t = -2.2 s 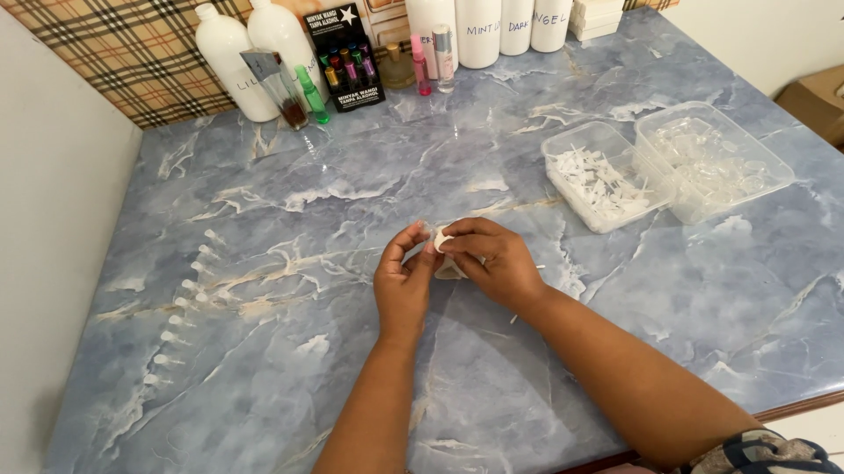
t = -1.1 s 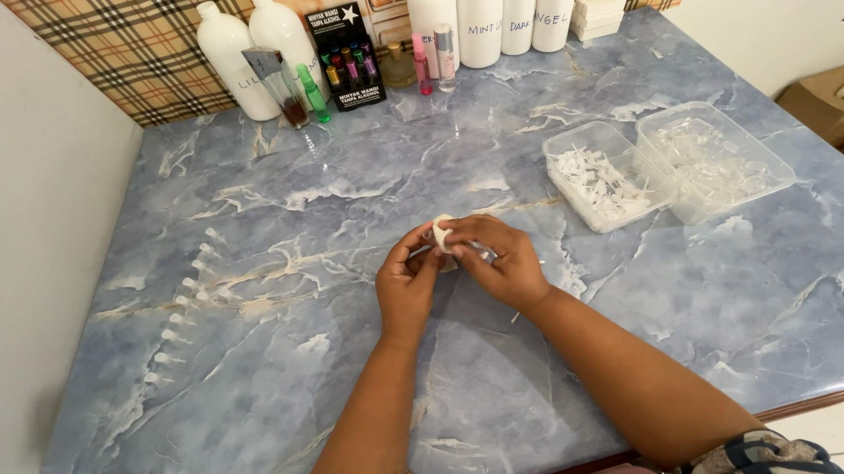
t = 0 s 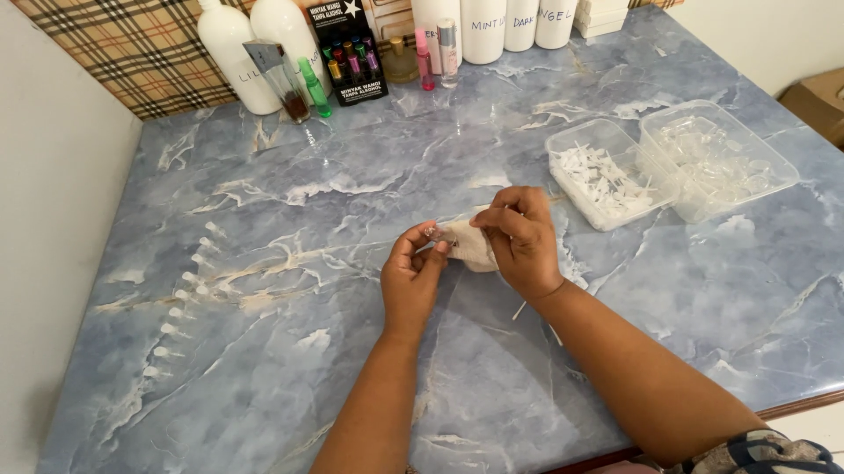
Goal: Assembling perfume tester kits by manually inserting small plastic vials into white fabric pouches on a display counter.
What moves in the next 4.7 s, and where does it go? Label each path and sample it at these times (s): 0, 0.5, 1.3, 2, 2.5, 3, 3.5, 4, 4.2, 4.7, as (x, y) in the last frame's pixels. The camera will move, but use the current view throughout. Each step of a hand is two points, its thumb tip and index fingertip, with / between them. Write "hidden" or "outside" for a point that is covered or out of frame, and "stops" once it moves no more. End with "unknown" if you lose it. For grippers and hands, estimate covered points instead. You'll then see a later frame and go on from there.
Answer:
right hand: (482, 214)/(475, 222) (452, 244)/(454, 221) (453, 248)/(453, 228) (454, 247)/(453, 233) (450, 257)/(449, 231) (455, 250)/(452, 236) (451, 245)/(449, 229) (457, 248)/(455, 227) stops

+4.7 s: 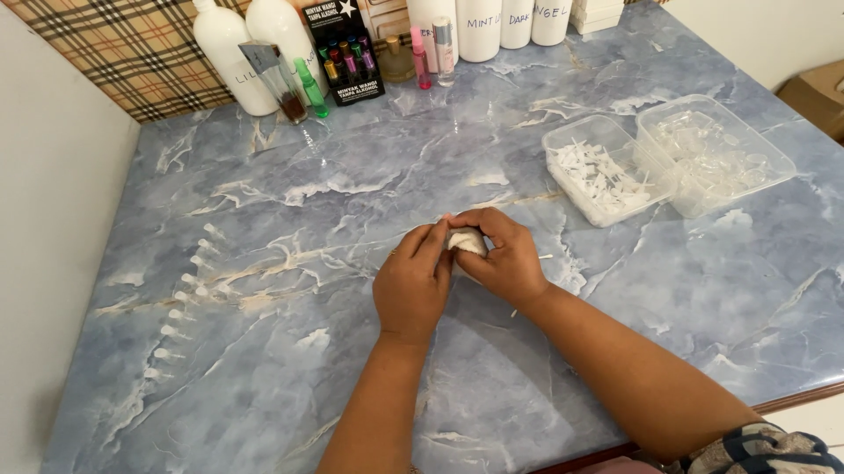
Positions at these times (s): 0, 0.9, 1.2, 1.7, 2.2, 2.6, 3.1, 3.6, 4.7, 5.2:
cream fabric cloth: (467, 242) (468, 259) (465, 260) (462, 269) (461, 293) (468, 294) stops
small clear vial: (443, 236) (451, 239) (441, 236) (432, 237) (420, 235) (457, 248) (449, 248) (442, 247) (436, 250) (433, 252)
white cotton swab: (545, 257) (545, 257) (545, 257) (545, 257) (527, 260) (516, 262) (492, 251) (462, 238) (455, 245) (453, 245)
left hand: (445, 251)/(446, 219) (452, 246)/(447, 230) (449, 243)/(439, 228) (436, 241)/(426, 226) (426, 241)/(418, 226) (461, 256)/(459, 238) (454, 255)/(451, 237) (449, 255)/(447, 236) stops
right hand: (457, 247)/(454, 221) (454, 226)/(448, 220) (448, 232)/(450, 218) (447, 250)/(450, 226) (458, 269)/(450, 243) (528, 261)/(525, 251) (507, 247)/(504, 241) (473, 235)/(474, 237) (474, 239)/(475, 243) (472, 242)/(473, 244)

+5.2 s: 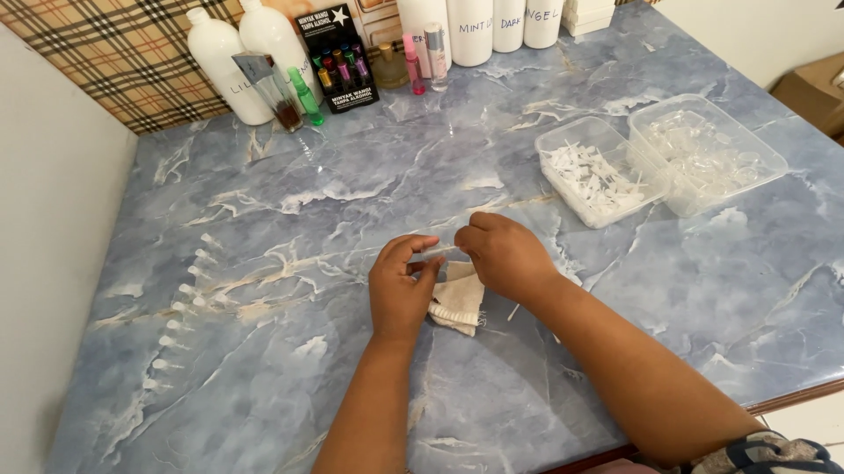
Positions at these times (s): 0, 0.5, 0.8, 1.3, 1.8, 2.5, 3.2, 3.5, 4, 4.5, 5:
small clear vial: (426, 255) (425, 256) (424, 258) (423, 256) (422, 257) (416, 255) (420, 249) (422, 250) (429, 243) (442, 246) (442, 246)
white cotton swab: (446, 249) (445, 250) (444, 252) (444, 250) (446, 255) (449, 242) (474, 267) hidden hidden hidden hidden
left hand: (440, 258)/(436, 240) (441, 261)/(435, 243) (441, 263)/(436, 246) (439, 260)/(434, 244) (437, 262)/(434, 245) (435, 257)/(426, 240) (437, 255)/(423, 238) (436, 253)/(424, 232) (438, 256)/(428, 228) (446, 262)/(417, 221) (437, 237)/(427, 207)
right hand: (466, 244)/(467, 247) (464, 248)/(467, 248) (466, 250)/(469, 249) (460, 246)/(461, 247) (464, 249)/(464, 249) (468, 238)/(468, 239) (482, 265)/(479, 265) (470, 258)/(462, 242) (456, 263)/(448, 240) (464, 258)/(460, 238) (511, 196)/(504, 181)

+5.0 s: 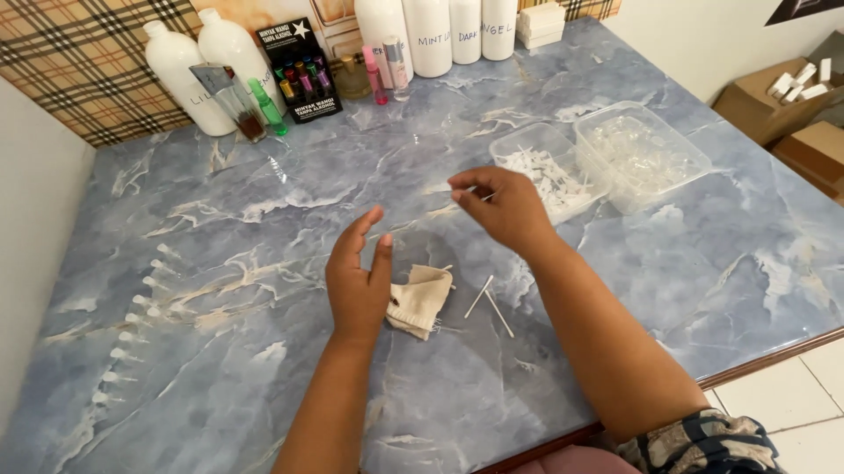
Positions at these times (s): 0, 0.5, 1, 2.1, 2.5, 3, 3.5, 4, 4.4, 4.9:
white spray pump with thin tube: hidden hidden hidden (544, 158) (459, 210) (409, 249) stops
left hand: (387, 237)/(377, 208) (523, 195)/(527, 175) (540, 196)/(538, 196) (535, 172)/(541, 156) (453, 221)/(454, 204) (404, 255)/(397, 237) (408, 252)/(404, 238) (409, 253)/(408, 246) stops
right hand: (460, 197)/(454, 183) (553, 168)/(550, 160) (555, 191)/(543, 183) (543, 162)/(543, 147) (467, 219)/(464, 206) (418, 258)/(418, 249) (415, 256)/(414, 240) stops

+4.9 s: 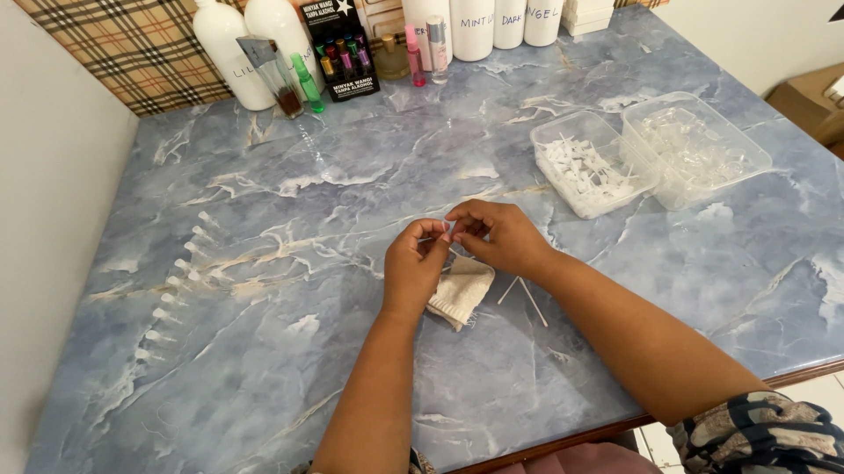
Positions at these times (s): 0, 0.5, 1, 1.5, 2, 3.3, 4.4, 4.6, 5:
cream fabric cloth: (459, 292) (459, 292) (459, 292) (459, 292) (459, 292) (459, 292) (459, 278) (469, 253) (467, 250)
white cotton swab: hidden hidden (450, 264) (450, 226) (447, 230) (463, 240) hidden hidden hidden
white spray pump with thin tube: (450, 230) (456, 227) (431, 225) (418, 224) (424, 223) (422, 223) (436, 226) (443, 228) (448, 232)
left hand: (446, 237)/(445, 231) (453, 244)/(449, 225) (433, 229)/(426, 214) (421, 226)/(418, 215) (426, 223)/(425, 216) (424, 223)/(424, 214) (436, 228)/(439, 217) (442, 230)/(445, 219) (454, 232)/(450, 225)
right hand: (457, 239)/(448, 221) (465, 228)/(461, 221) (472, 263)/(467, 261) (468, 234)/(460, 231) (465, 236)/(458, 231) (475, 240)/(474, 238) (463, 234)/(464, 239) (477, 199)/(480, 206) (470, 211)/(466, 211)

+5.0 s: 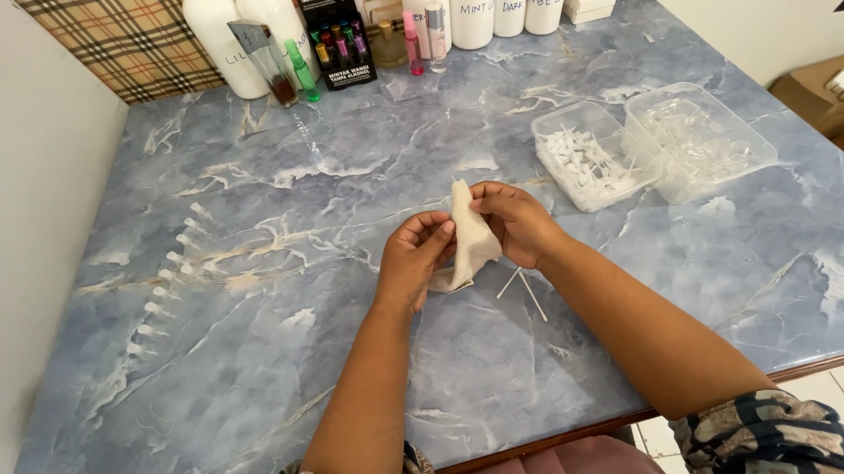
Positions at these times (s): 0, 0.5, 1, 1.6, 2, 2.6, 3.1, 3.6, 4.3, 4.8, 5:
cream fabric cloth: (468, 242) (474, 256) (475, 258) (472, 260) (470, 263) (468, 258) (470, 254) (466, 268) (463, 294) (470, 283) (470, 283)
white spray pump with thin tube: (448, 224) (453, 224) (454, 228) (449, 223) (447, 220) (442, 217) (452, 224) (442, 217) (432, 219) (439, 218) (444, 220)
left hand: (454, 223)/(450, 216) (455, 230)/(440, 205) (459, 235)/(443, 205) (454, 233)/(444, 215) (445, 224)/(441, 213) (447, 226)/(439, 210) (451, 233)/(430, 193) (445, 218)/(441, 212) (437, 222)/(433, 213) (436, 217)/(435, 209) (448, 223)/(443, 214)
right hand: (470, 202)/(467, 202) (454, 221)/(455, 221) (452, 223)/(455, 224) (452, 225)/(454, 218) (457, 226)/(459, 221) (453, 221)/(452, 219) (457, 207)/(456, 205) (450, 227)/(448, 215) (448, 275)/(446, 269) (454, 225)/(452, 209) (452, 220)/(451, 215)

